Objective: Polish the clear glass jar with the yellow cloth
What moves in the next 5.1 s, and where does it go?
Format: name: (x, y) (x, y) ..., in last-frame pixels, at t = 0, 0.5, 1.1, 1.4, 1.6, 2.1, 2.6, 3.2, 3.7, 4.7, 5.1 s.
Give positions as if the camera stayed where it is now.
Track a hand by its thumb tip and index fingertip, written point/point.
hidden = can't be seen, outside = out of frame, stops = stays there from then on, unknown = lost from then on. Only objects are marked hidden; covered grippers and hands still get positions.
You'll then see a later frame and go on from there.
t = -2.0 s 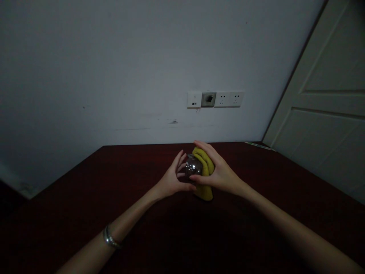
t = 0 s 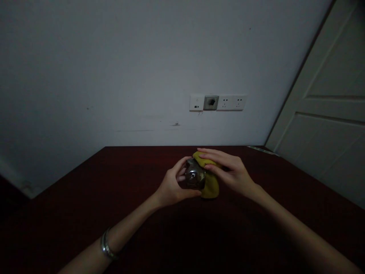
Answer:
clear glass jar: (194, 174) (191, 168) (189, 174) (188, 175) (190, 175) (193, 174) (191, 171) (189, 172) (189, 172) (195, 176) (191, 168)
yellow cloth: (209, 175) (204, 171) (202, 175) (201, 174) (204, 175) (208, 175) (204, 171) (196, 167) (196, 167) (210, 175) (205, 171)
left hand: (201, 196)/(193, 159) (199, 186)/(190, 156) (196, 192)/(189, 163) (196, 193)/(189, 164) (199, 194)/(191, 162) (202, 195)/(193, 159) (199, 190)/(188, 158) (198, 186)/(188, 158) (196, 184)/(189, 158) (200, 190)/(193, 161) (199, 183)/(185, 157)
right hand: (207, 167)/(199, 156) (205, 167)/(196, 156) (199, 176)/(197, 166) (201, 179)/(197, 169) (202, 171)/(199, 163) (205, 168)/(201, 161) (200, 162)/(195, 156) (198, 174)/(189, 172) (197, 174)/(189, 173) (200, 160)/(196, 155) (204, 157)/(201, 153)

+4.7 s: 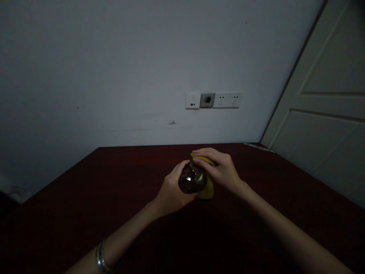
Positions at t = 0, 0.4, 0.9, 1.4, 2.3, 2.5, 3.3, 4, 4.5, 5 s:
clear glass jar: (192, 177) (188, 169) (187, 167) (187, 167) (188, 171) (189, 171) (188, 174) (186, 174) (187, 176) (188, 176)
yellow cloth: (208, 177) (202, 173) (199, 175) (198, 174) (200, 179) (200, 177) (201, 178) (199, 178) (202, 180) (204, 178)
left hand: (197, 192)/(190, 162) (196, 185)/(181, 158) (193, 178)/(188, 161) (193, 175)/(189, 165) (195, 186)/(188, 164) (195, 186)/(188, 162) (194, 191)/(184, 156) (194, 190)/(185, 156) (193, 192)/(186, 157) (196, 194)/(188, 158)
right hand: (197, 161)/(192, 156) (200, 158)/(197, 154) (190, 189)/(191, 149) (187, 182)/(191, 147) (194, 164)/(188, 147) (196, 162)/(192, 145) (193, 167)/(187, 153) (191, 170)/(185, 158) (192, 165)/(187, 158) (195, 171)/(186, 161)

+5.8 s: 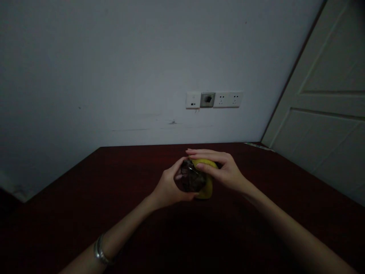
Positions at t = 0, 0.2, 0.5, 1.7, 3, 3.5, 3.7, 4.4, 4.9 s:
clear glass jar: (192, 176) (187, 169) (192, 176) (193, 178) (192, 174) (191, 173) (188, 173) (191, 175) (191, 175)
yellow cloth: (207, 177) (201, 173) (207, 178) (209, 183) (206, 179) (204, 178) (198, 178) (205, 178) (203, 178)
left hand: (198, 196)/(190, 158) (195, 186)/(187, 158) (197, 197)/(191, 161) (200, 198)/(193, 161) (197, 190)/(192, 162) (196, 188)/(192, 162) (196, 186)/(192, 164) (197, 189)/(193, 163) (199, 191)/(194, 164)
right hand: (198, 166)/(190, 157) (195, 172)/(186, 160) (198, 163)/(191, 155) (194, 167)/(185, 161) (198, 168)/(188, 158) (197, 171)/(185, 163) (197, 179)/(181, 171) (199, 173)/(186, 165) (196, 175)/(184, 169)

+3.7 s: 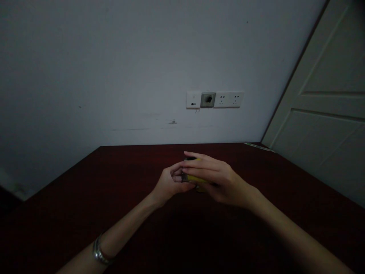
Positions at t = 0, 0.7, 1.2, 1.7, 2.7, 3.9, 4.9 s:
clear glass jar: (188, 174) (191, 175) (191, 176) (191, 177) (188, 171) (188, 165) (187, 169)
yellow cloth: (197, 180) (205, 179) (203, 179) (203, 179) (202, 176) (201, 173) (202, 177)
left hand: (196, 187)/(192, 165) (196, 190)/(193, 163) (199, 192)/(193, 164) (198, 194)/(193, 165) (189, 173)/(193, 166) (198, 185)/(191, 155) (200, 187)/(188, 156)
right hand: (196, 180)/(181, 172) (198, 174)/(185, 167) (196, 176)/(184, 170) (194, 176)/(183, 170) (191, 193)/(190, 144) (187, 173)/(193, 144) (199, 163)/(191, 153)

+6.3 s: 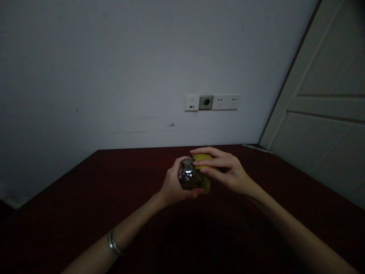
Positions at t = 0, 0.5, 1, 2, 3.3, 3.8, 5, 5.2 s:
left hand: (204, 193)/(191, 159) (202, 193)/(190, 160) (202, 195)/(190, 160) (201, 198)/(194, 163) (203, 193)/(191, 159) (202, 183)/(190, 160) (203, 181)/(189, 156) (206, 186)/(190, 157)
right hand: (202, 169)/(193, 164) (201, 171)/(190, 167) (200, 175)/(186, 173) (196, 179)/(184, 179) (195, 178)/(192, 172) (198, 177)/(196, 171) (197, 175)/(196, 172) (199, 163)/(201, 160)

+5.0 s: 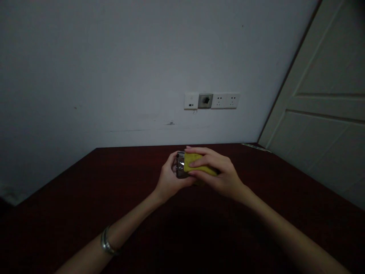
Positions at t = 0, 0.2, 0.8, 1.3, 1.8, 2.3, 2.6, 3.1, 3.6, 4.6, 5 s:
clear glass jar: (183, 164) (187, 167) (186, 168) (187, 169) (187, 169) (183, 166) (186, 167) (185, 165) (183, 165) (187, 166) (188, 169)
yellow cloth: (198, 165) (202, 168) (201, 167) (202, 169) (203, 169) (196, 163) (201, 167) (200, 169) (201, 173) (203, 175) (202, 179)
left hand: (199, 178)/(186, 154) (202, 182)/(187, 154) (201, 184)/(187, 155) (202, 185)/(188, 155) (202, 185)/(188, 155) (199, 179)/(187, 155) (200, 181)/(187, 155) (199, 179)/(186, 156) (196, 172)/(192, 161) (200, 187)/(188, 151) (202, 191)/(190, 158)
right hand: (193, 172)/(192, 168) (195, 160)/(196, 157) (194, 165)/(193, 161) (193, 160)/(194, 157) (194, 157)/(196, 154) (192, 174)/(190, 171) (195, 158)/(195, 154) (194, 161)/(192, 157) (192, 176)/(183, 155) (186, 173)/(191, 139) (196, 161)/(188, 150)

